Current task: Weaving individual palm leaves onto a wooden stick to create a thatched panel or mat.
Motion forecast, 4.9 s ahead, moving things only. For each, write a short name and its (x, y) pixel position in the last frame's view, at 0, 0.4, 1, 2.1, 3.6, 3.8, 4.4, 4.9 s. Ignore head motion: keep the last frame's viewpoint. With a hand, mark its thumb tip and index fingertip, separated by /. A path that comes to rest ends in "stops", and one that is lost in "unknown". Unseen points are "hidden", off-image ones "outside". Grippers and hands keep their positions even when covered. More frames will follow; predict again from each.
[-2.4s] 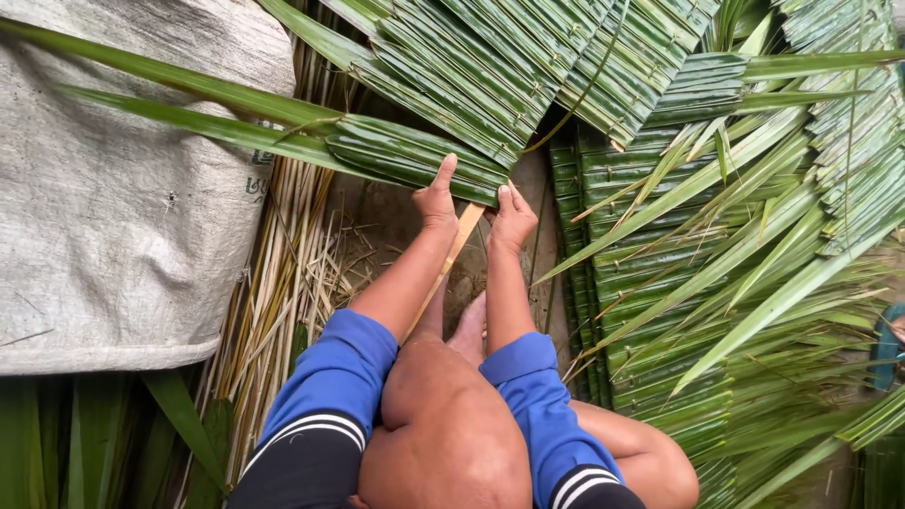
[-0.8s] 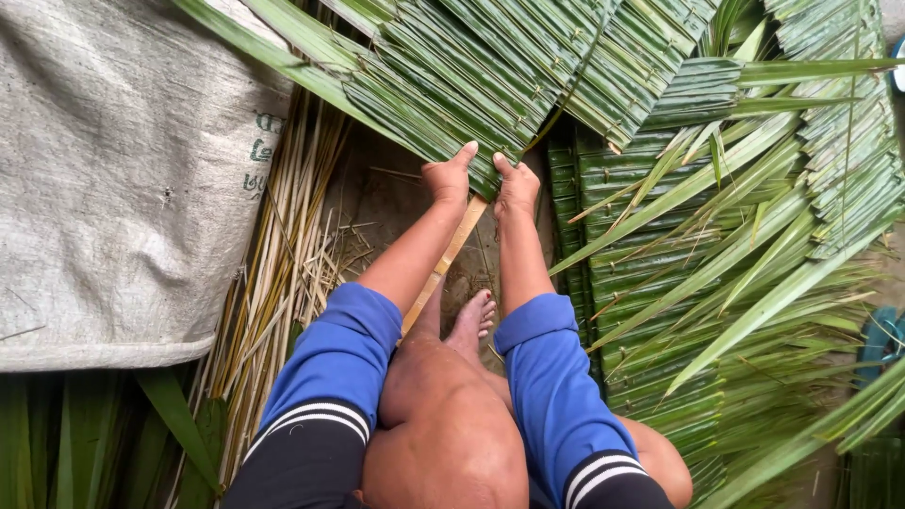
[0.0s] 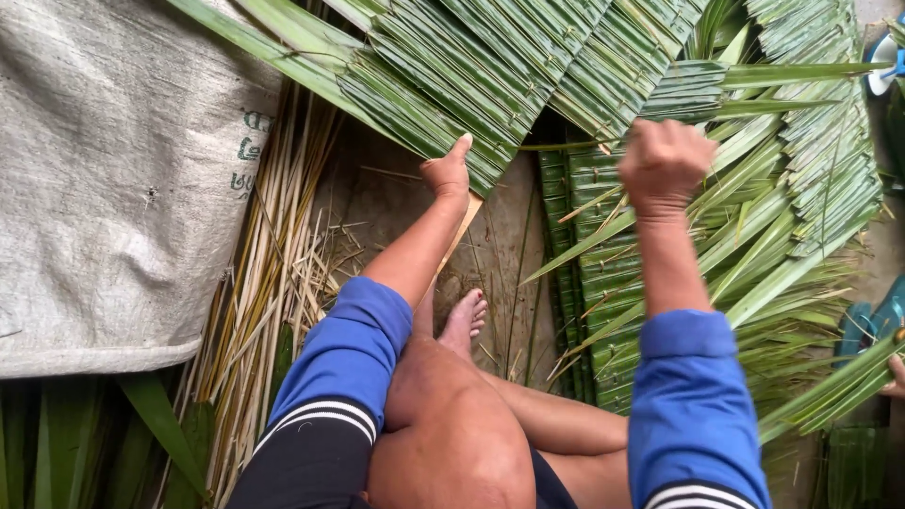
thin green stitching strip: (566, 146) (588, 158) (548, 159) (497, 178) (484, 153) (486, 154) (486, 154) (512, 165)
left hand: (472, 138)/(446, 158) (467, 139)/(452, 169) (473, 140)/(454, 157) (478, 131)/(457, 148) (483, 115)/(459, 140) (486, 116)/(464, 141) (480, 119)/(458, 141) (467, 136)/(448, 157)
right hand: (646, 137)/(639, 135) (817, 231)/(820, 244) (520, 158)/(522, 151) (499, 152)/(504, 154) (483, 171)/(483, 173) (484, 168)/(483, 172) (486, 169)/(488, 166) (504, 171)/(505, 168)

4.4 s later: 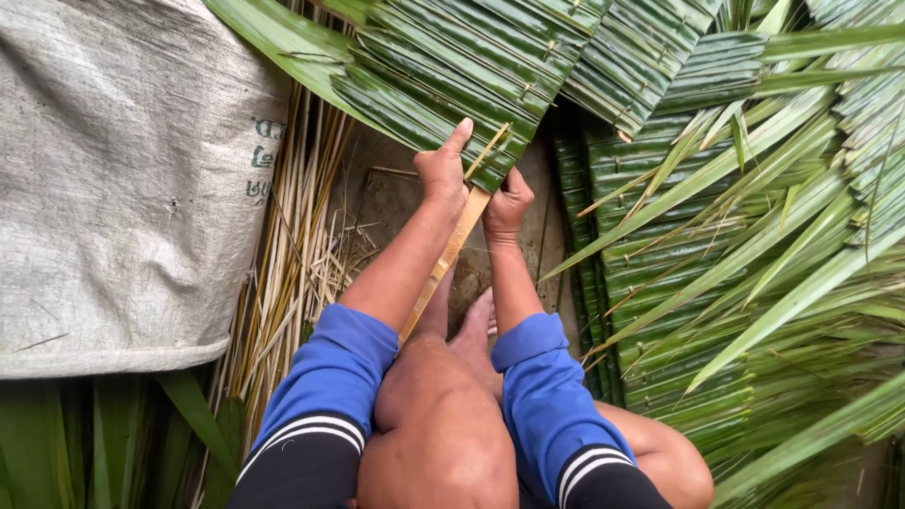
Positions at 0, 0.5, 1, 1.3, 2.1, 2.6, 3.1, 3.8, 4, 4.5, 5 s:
thin green stitching strip: (488, 151) (511, 164) (473, 208) (537, 225) (545, 137) (531, 139) (515, 153) (535, 156) (536, 156) (501, 165) (499, 163)
left hand: (478, 117)/(458, 139) (468, 133)/(450, 154) (472, 129)/(448, 156) (475, 135)/(456, 156) (499, 158)/(480, 160) (500, 156)/(480, 159) (496, 145)/(479, 155) (446, 179)/(400, 152) (481, 153)/(467, 118) (483, 140)/(475, 110) (467, 162)/(432, 125)
right hand: (486, 168)/(488, 165) (501, 172)/(502, 169) (482, 242)/(477, 244) (596, 208)/(638, 185) (524, 108)/(521, 104) (512, 115)/(514, 113) (493, 172)/(494, 166) (488, 199)/(492, 187) (492, 194)/(491, 185) (485, 192)/(483, 192) (458, 232)/(458, 218)

